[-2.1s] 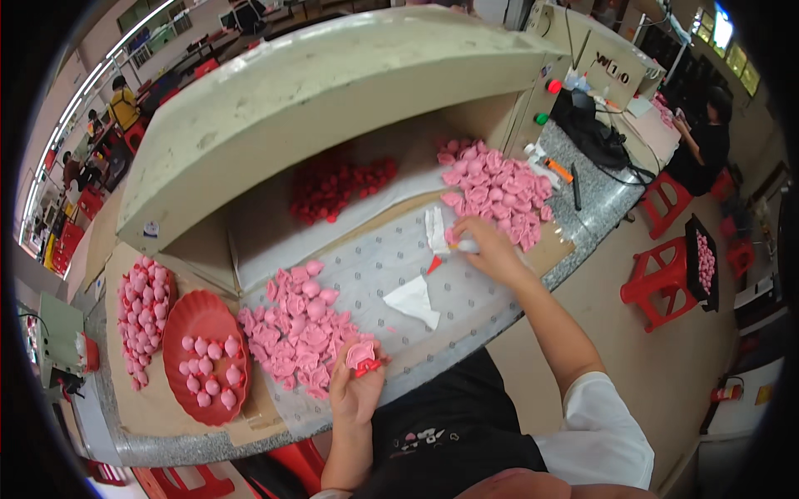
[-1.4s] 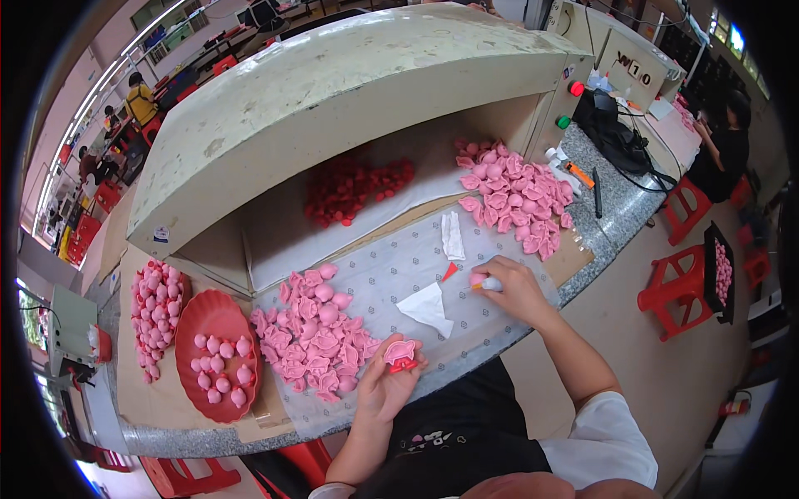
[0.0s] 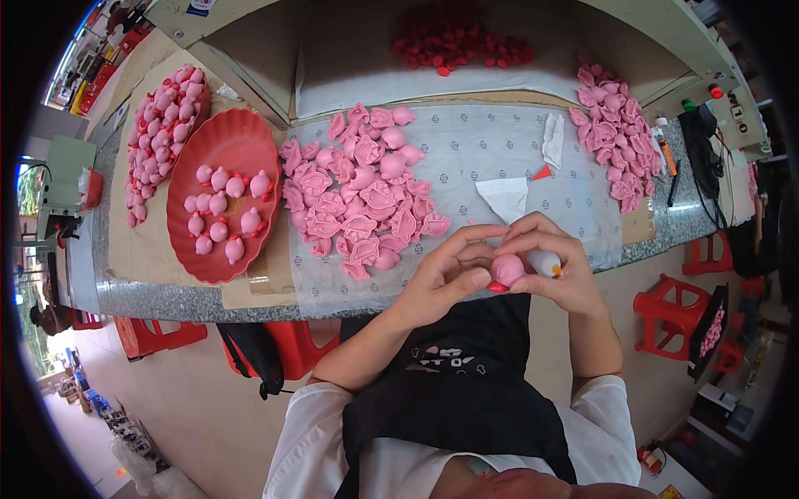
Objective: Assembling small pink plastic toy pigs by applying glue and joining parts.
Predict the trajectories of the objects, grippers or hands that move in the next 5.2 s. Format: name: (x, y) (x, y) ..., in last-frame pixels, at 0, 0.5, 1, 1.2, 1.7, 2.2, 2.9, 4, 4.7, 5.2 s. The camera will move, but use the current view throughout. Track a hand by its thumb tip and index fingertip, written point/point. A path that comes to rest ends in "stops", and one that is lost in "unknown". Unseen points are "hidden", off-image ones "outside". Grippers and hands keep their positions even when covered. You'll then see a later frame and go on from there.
pink toy pig with red feet: (506, 272) (498, 278) (500, 268) (502, 274) (494, 287) (477, 283) (476, 276) hidden (459, 271) (456, 269)
glue bottle with orange nozzle: (543, 262) (525, 264) (535, 266) (540, 289) (532, 306) (533, 295) (533, 284) (501, 276) (570, 265) (489, 305)
white wiping tissue: (504, 197) (504, 197) (504, 197) (504, 197) (504, 197) (504, 197) (504, 197) (450, 277) (531, 255) (466, 261)
left hand: (490, 285)/(498, 228) (493, 297)/(510, 259) (483, 288)/(488, 243) (497, 293)/(499, 260) (485, 297)/(486, 280) (456, 291)/(456, 273) (482, 297)/(475, 259) (446, 282)/(458, 253) (476, 293)/(466, 249) (465, 275)/(456, 257)
right hand: (509, 294)/(508, 255) (514, 267)/(488, 260) (505, 278)/(496, 256) (494, 293)/(515, 260) (484, 304)/(509, 271) (486, 297)/(502, 283) (489, 287)/(503, 275) (465, 281)/(474, 274) (548, 252)/(544, 249) (460, 278)/(473, 260)

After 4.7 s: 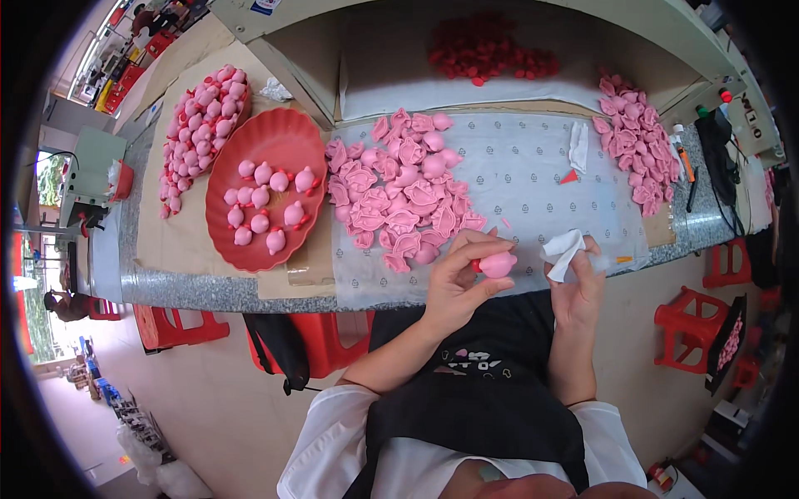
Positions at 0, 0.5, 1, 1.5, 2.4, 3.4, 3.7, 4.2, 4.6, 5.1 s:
pink toy pig with red feet: (496, 264) (493, 262) (491, 260) (499, 265) (510, 274) (508, 274) (504, 277) (500, 257) (501, 259) (500, 268)
glue bottle with orange nozzle: (597, 262) (523, 297) (579, 248) (549, 280) (543, 285) (548, 272) (540, 270) (543, 259) stops
white wiping tissue: (562, 252) (503, 255) (535, 202) stops
left hand: (510, 286)/(503, 244) (500, 271)/(494, 251) (508, 277)/(488, 249) (497, 284)/(490, 250) (496, 276)/(497, 265) (496, 265)/(514, 242) (496, 270)/(513, 238) (481, 246)/(504, 225) (485, 254)/(504, 234) (492, 272)/(505, 236)
right hand: (576, 249)/(573, 247) (496, 271)/(509, 254) (554, 241)/(565, 216) (505, 285)/(517, 272) (510, 286)/(519, 259) (514, 292)/(509, 259) (510, 288)/(503, 261) (512, 271)/(511, 229) (512, 271)/(501, 241) (512, 270)/(505, 252)

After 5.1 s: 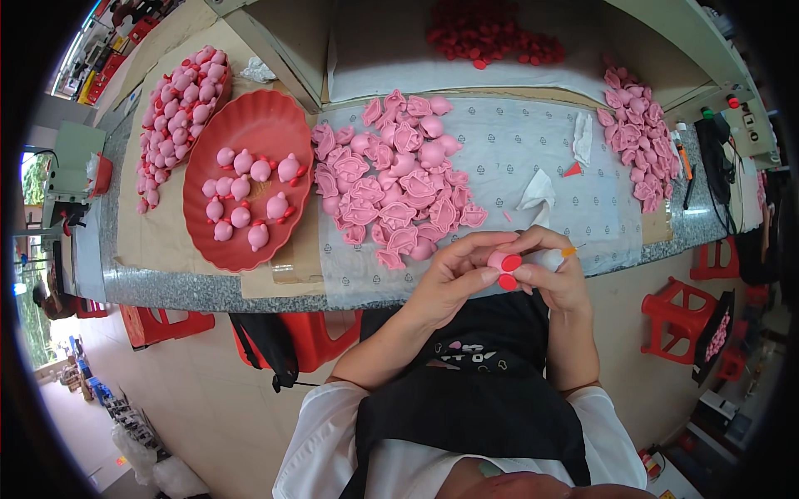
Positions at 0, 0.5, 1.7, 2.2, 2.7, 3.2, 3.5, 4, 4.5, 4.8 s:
pink toy pig with red feet: (503, 267) (500, 270) (502, 261) (492, 254) (491, 259) (473, 245) (459, 249) (312, 198) (262, 189) (262, 189)
glue bottle with orange nozzle: (547, 259) (543, 290) (559, 287) (536, 281) (541, 267) (557, 222) (506, 283) (576, 242) (607, 231) (614, 230)
white wiping tissue: (538, 195) (538, 195) (538, 195) (538, 195) (538, 195) (541, 199) (468, 238) (547, 215) (551, 197) (551, 197)
left hand: (495, 271)/(508, 232) (484, 267)/(500, 240) (501, 292)/(501, 248) (493, 270)/(487, 242) (499, 275)/(489, 247) (489, 258)/(471, 237) (474, 259)/(462, 242) (325, 200)/(308, 186) (464, 66)/(464, 47) (483, 63)/(482, 52)
right hand: (516, 269)/(509, 250) (511, 280)/(518, 259) (523, 277)/(537, 259) (495, 272)/(505, 246) (497, 272)/(505, 256) (546, 220)/(550, 203) (484, 264)/(480, 246) (550, 231)/(560, 210) (585, 222)/(594, 204) (589, 219)/(597, 202)

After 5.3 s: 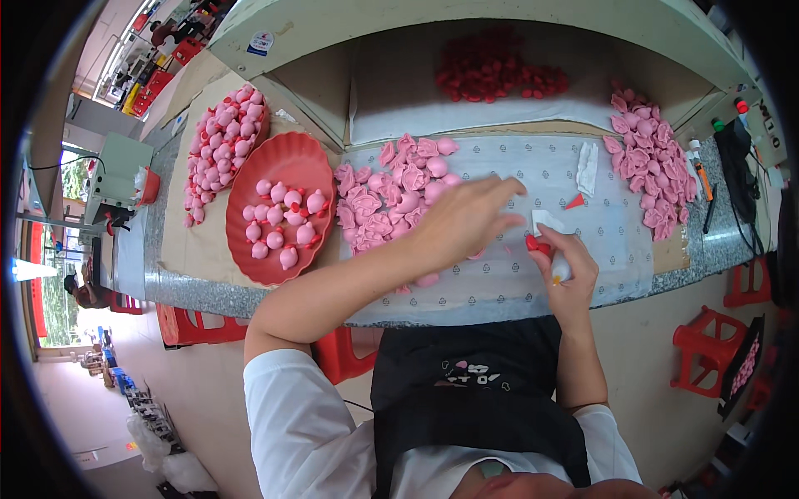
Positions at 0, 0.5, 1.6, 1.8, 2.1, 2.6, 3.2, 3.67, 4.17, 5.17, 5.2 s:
glue bottle with orange nozzle: (559, 267) (575, 282) (547, 292) (549, 296) (547, 287) (543, 287) (533, 294) (574, 293) (547, 354) (531, 358) (530, 357)
red plastic feet piece: (537, 245) (541, 263) (516, 275) (519, 275) (518, 274) (509, 287) (501, 305) (479, 297) (486, 309) stops
pink pig half shell: hidden (465, 183) (502, 270) (506, 275) (507, 269) (516, 271) (495, 299) (481, 280) (493, 293) stops
left hand: (509, 213)/(508, 196) (461, 184)/(469, 172) (497, 270)/(501, 256) (499, 277)/(503, 263) (500, 273)/(505, 262) (502, 273)/(507, 261) (489, 323)/(503, 289) (452, 281)/(490, 255) (466, 294)/(504, 269) (469, 300)/(506, 275) (469, 299)/(507, 275)
right hand: (538, 254)/(547, 228) (542, 272)/(548, 251) (509, 286)/(522, 264) (511, 286)/(526, 264) (507, 288)/(514, 258) (508, 287)/(517, 254) (507, 302)/(510, 285) (567, 308)/(581, 275) (524, 376)/(576, 342) (494, 374)/(546, 352) (493, 374)/(544, 351)

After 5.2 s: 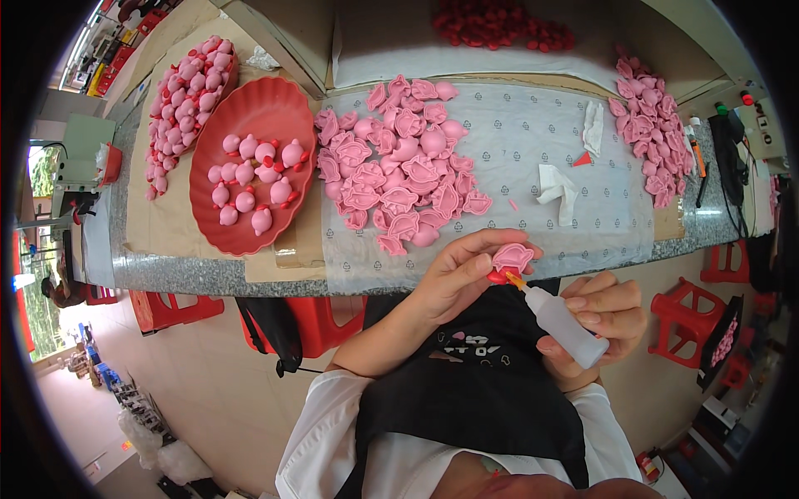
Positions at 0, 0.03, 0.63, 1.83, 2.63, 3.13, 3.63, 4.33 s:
glue bottle with orange nozzle: (566, 327) (564, 326) (560, 326) (590, 319) (577, 313) (572, 321) (582, 321) (584, 322)
right hand: (520, 346)/(587, 320) (519, 346)/(585, 319) (516, 346)/(579, 322) (550, 332)/(607, 313) (539, 322)/(593, 305) (534, 331)/(588, 315) (543, 334)/(597, 313) (541, 338)/(605, 317)

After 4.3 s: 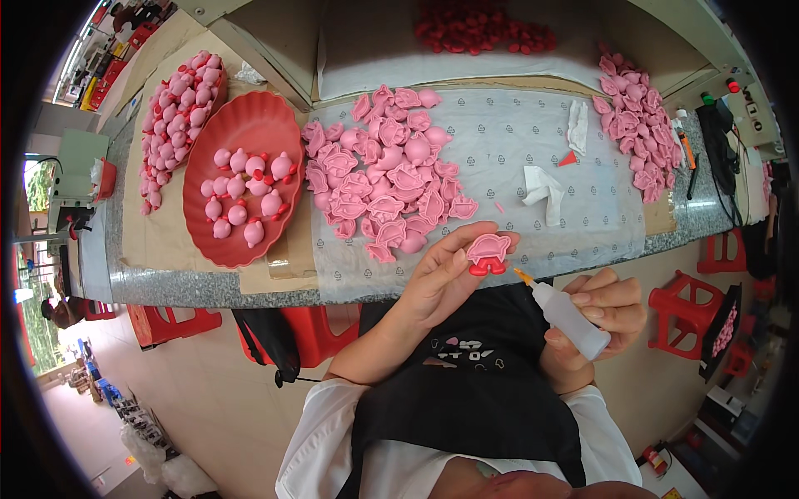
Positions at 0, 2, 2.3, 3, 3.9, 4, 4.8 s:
glue bottle with orange nozzle: (571, 321) (542, 326) (541, 327) (540, 322) (556, 194) (550, 195) (568, 244)
white wiping tissue: (543, 190) (543, 190) (543, 190) (543, 190) (534, 186) (534, 193) (531, 239)
pink pig half shell: (488, 248) hidden (490, 253) hidden (475, 236) (477, 234) (496, 239)
right hand: (529, 338)/(592, 314) (502, 346)/(561, 322) (501, 348)/(559, 323) (500, 342)/(555, 316) (552, 195)/(559, 185) (544, 192)/(549, 188) (533, 258)/(538, 238)

